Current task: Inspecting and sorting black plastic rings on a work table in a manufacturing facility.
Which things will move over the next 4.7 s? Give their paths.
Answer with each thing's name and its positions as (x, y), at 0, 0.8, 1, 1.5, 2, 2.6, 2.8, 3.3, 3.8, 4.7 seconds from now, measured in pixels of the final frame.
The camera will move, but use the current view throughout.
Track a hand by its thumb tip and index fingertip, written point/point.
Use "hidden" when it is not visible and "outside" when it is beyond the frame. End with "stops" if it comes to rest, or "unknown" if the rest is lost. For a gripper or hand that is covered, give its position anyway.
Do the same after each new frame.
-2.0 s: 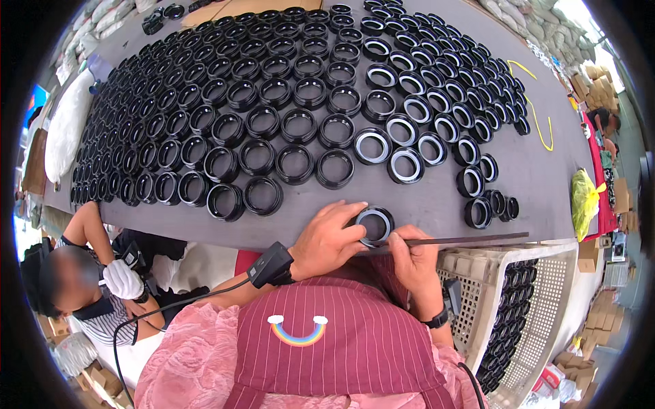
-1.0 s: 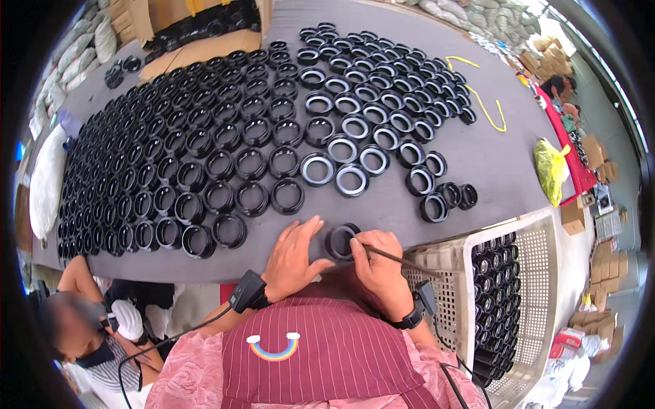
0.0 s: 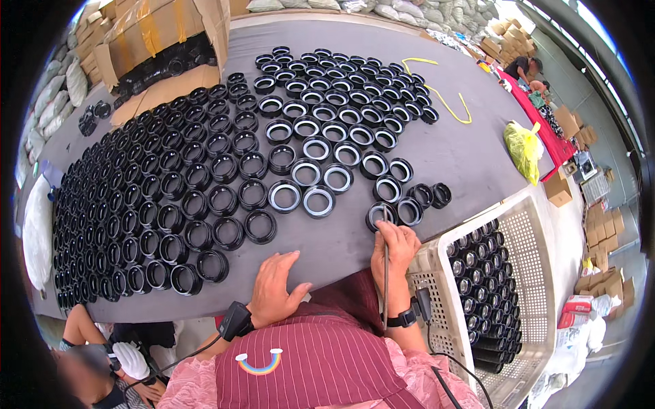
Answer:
thin dark metal rod: (386, 278) (425, 323) (426, 320) (424, 315) (423, 311) (425, 310) (428, 307) (427, 304) (392, 274) (380, 264)
black plastic ring: (381, 217) (379, 236) (379, 240) hidden hidden (413, 206) stops
black plastic ring: (408, 212) (412, 219) (405, 220) (390, 218) (426, 213) (435, 214) stops
black plastic ring: (400, 170) (400, 170) (400, 170) (400, 170) (400, 170) (398, 177) (381, 198) (385, 207) (315, 260) (315, 264)
left hand: (308, 285)/(295, 253) (403, 231)/(402, 225) (395, 212)/(396, 222) (374, 218)/(366, 200) (413, 229)/(422, 206) (389, 196)/(400, 180) (364, 216)/(375, 205) (373, 217)/(375, 213) (308, 291)/(308, 264) (310, 287)/(301, 268)
right hand: (381, 234)/(382, 221) (386, 305)/(376, 301) (383, 302)/(375, 299) (383, 300)/(374, 298) (386, 300)/(375, 299) (383, 302)/(375, 302) (389, 298)/(380, 298) (393, 296)/(380, 297) (350, 268)/(343, 268) (335, 264)/(329, 268)

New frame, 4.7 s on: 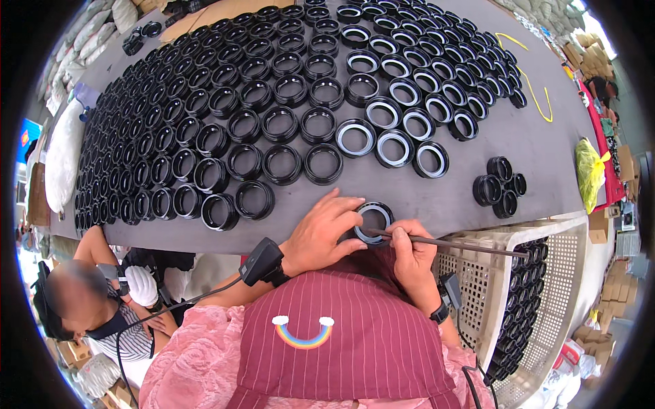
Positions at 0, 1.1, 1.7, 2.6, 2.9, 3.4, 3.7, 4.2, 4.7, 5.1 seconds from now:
thin dark metal rod: (445, 243) (430, 249) (463, 306) (463, 272) (450, 253) (446, 266) (469, 252) (438, 258) (467, 301) (462, 294)
black plastic ring: (374, 223) (374, 220) (413, 217) (466, 180) (466, 180) (466, 180) (466, 180) (466, 180) (466, 180) (484, 150)
black plastic ring: (431, 160) (431, 160) (431, 160) (400, 220) (390, 227) (392, 227) (393, 227) (394, 226) (438, 207) (451, 195)
left hand: (361, 246)/(357, 223) (362, 245)/(360, 223) (404, 234)/(427, 198) (380, 233)/(388, 223) (360, 246)/(373, 231) (368, 242)/(373, 234) (370, 244)/(374, 232) (378, 243)/(386, 201) (425, 220)/(449, 192) (472, 196)/(490, 175)
right hand: (398, 229)/(389, 231) (381, 234)/(379, 232) (443, 274)/(438, 265) (443, 245)/(433, 238) (412, 238)/(401, 234) (402, 224)/(401, 222) (419, 228)/(420, 231) (401, 227)/(399, 221) (442, 270)/(437, 262) (437, 271)/(430, 263)

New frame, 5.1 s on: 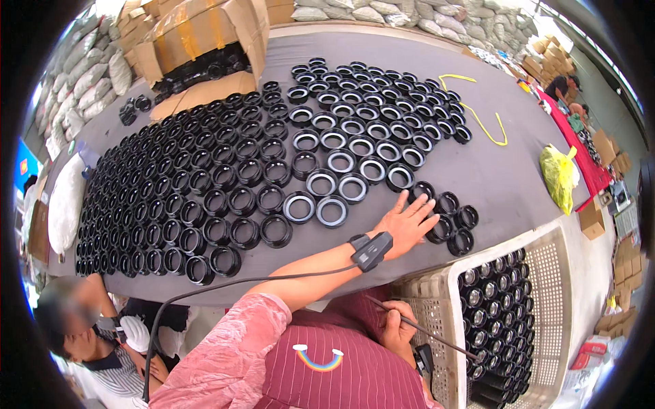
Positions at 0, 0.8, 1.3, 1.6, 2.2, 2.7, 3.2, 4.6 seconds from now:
thin dark metal rod: (422, 328) (401, 287) (402, 277) (416, 273) (426, 296) (377, 289) (417, 292) (393, 275)
black plastic ring: (392, 241) (415, 217) stops
black plastic ring: (331, 211) (332, 270) (331, 266) (331, 267) (346, 266) (376, 244) (403, 246) (403, 246)
black plastic ring: (299, 207) (299, 207) (299, 207) (299, 207) (299, 207) (299, 207) (340, 268) (343, 272)
left hand: (421, 239)/(434, 216) (319, 286)/(323, 270) (323, 285)/(325, 274) (325, 284)/(325, 274) (340, 269)/(336, 264) (325, 237)/(321, 223) (329, 284)/(333, 274) (331, 288)/(332, 278)
right hand: (392, 311)/(385, 305) (360, 273)/(352, 271) (348, 273)/(345, 276) (365, 263)/(366, 264) (399, 287)/(387, 296) (372, 308)/(378, 328) (376, 277)/(370, 279) (366, 270)/(364, 274)

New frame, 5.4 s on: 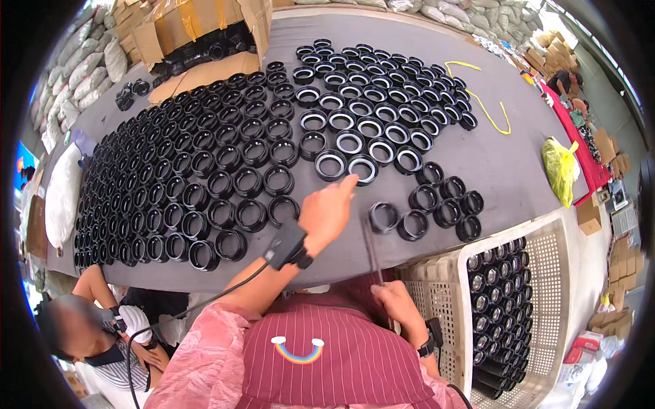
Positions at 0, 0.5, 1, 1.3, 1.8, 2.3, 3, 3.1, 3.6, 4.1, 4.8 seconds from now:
thin dark metal rod: (376, 266) (438, 283) (400, 273) (410, 256) (402, 274) (426, 313) (430, 314) (429, 313) (433, 307) (440, 303) (421, 254)
black plastic ring: (447, 213) (447, 213) (447, 213) (447, 213) (447, 213) (447, 213) (461, 208) (468, 205) (486, 191) stops
black plastic ring: (468, 228) (468, 228) (468, 228) (468, 228) (468, 228) (468, 228) (468, 228) (477, 232) (488, 226) stops
black plastic ring: (425, 199) (425, 199) (425, 199) (425, 199) (425, 199) (425, 199) (444, 188) (451, 185) (471, 174) stops
black plastic ring: (412, 225) (412, 225) (412, 225) (412, 225) (412, 225) (412, 225) (452, 231) (458, 225) (476, 206) stops
black plastic ring: (384, 217) (400, 208) (400, 208) (400, 208) (400, 208) (400, 208) (420, 188) (428, 186) (452, 174) stops
black plastic ring: (361, 170) (348, 236) (340, 259) (343, 259) (342, 259) (350, 242) (416, 217) (424, 214) (456, 199) stops
black plastic ring: (407, 161) (407, 161) (407, 161) (407, 161) (407, 161) (407, 161) (407, 161) (407, 161) (407, 161) (375, 233) (346, 254)
left hand: (346, 195)/(346, 182) (331, 252)/(334, 248) (323, 276)/(329, 267) (324, 277)/(330, 271) (334, 275)/(332, 249) (355, 255)/(352, 222) (439, 243)/(452, 221) (449, 236)/(460, 215) (440, 188)/(445, 167) (359, 248)/(363, 239) (334, 271)/(335, 260)
right hand: (371, 292)/(379, 305) (395, 274)/(388, 274) (352, 259)/(350, 256) (367, 249)/(370, 249) (353, 262)/(350, 261) (386, 284)/(384, 281) (385, 293)/(385, 291) (385, 295)/(383, 293) (387, 293)/(384, 292) (406, 279)/(400, 276) (365, 260)/(365, 262)

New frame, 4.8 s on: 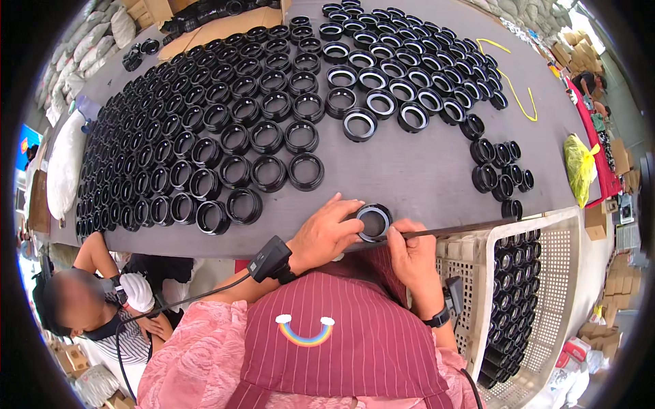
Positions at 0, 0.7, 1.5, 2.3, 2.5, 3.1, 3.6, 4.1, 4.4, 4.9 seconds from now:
thin dark metal rod: (450, 230) (448, 219) (463, 282) (436, 252) (436, 250) (449, 220) (437, 239) (403, 239) (386, 238) (409, 242)
black plastic ring: (374, 222) (374, 221) (466, 165) stops
black plastic ring: (359, 125) (359, 125) (359, 125) (369, 223) (369, 224) (372, 223) (372, 225) (404, 201) (400, 201) (468, 202)
black plastic ring: (412, 117) (412, 117) (412, 117) (412, 117) (412, 117) (412, 117) (412, 117) (412, 117) (412, 117) (402, 148)
left hand: (356, 239)/(359, 227) (361, 239)/(366, 200) (440, 180)/(442, 157) (358, 240)/(357, 215) (356, 244)/(358, 226) (359, 244)/(356, 230) (358, 244)/(358, 230) (396, 181)/(385, 177) (381, 142)/(381, 130) (393, 162)/(391, 161)
right hand: (392, 230)/(392, 232) (386, 223)/(385, 228) (423, 264)/(420, 264) (392, 237)/(385, 238) (384, 235)/(380, 236) (394, 226)/(396, 229) (386, 226)/(383, 230) (400, 250)/(394, 260) (386, 281)/(389, 290) (399, 262)/(395, 278)

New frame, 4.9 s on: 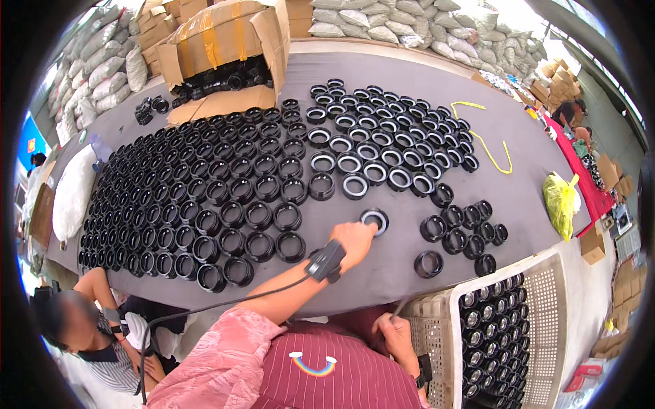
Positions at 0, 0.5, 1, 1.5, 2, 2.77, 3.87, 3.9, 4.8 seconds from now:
thin dark metal rod: (382, 304) (405, 306) (418, 275) (396, 296) (431, 331) (392, 278) (428, 313) (431, 315) (413, 289)
black plastic ring: (375, 222) (342, 284) (345, 285) (342, 285) (360, 285) (407, 243) (423, 251) stops
black plastic ring: (321, 186) (321, 186) (321, 186) (321, 186) (321, 186) (320, 181) (411, 222) stops
black plastic ring: (355, 186) (355, 186) (355, 186) (355, 186) (355, 186) (355, 186) (349, 277) (346, 282) (339, 287)
left hand: (367, 235)/(366, 234) (330, 303)/(334, 285) (332, 301)/(332, 289) (334, 303)/(331, 295) (349, 292)/(341, 283) (321, 193)/(320, 194) (336, 288)/(341, 281) (332, 297)/(339, 288) (330, 304)/(332, 294)
right hand: (375, 321)/(372, 336) (361, 293)/(359, 291) (365, 286)/(368, 289) (349, 287)/(350, 290) (381, 315)/(378, 320) (378, 316)/(379, 326) (385, 304)/(380, 306) (384, 302)/(380, 303) (363, 291)/(363, 294)

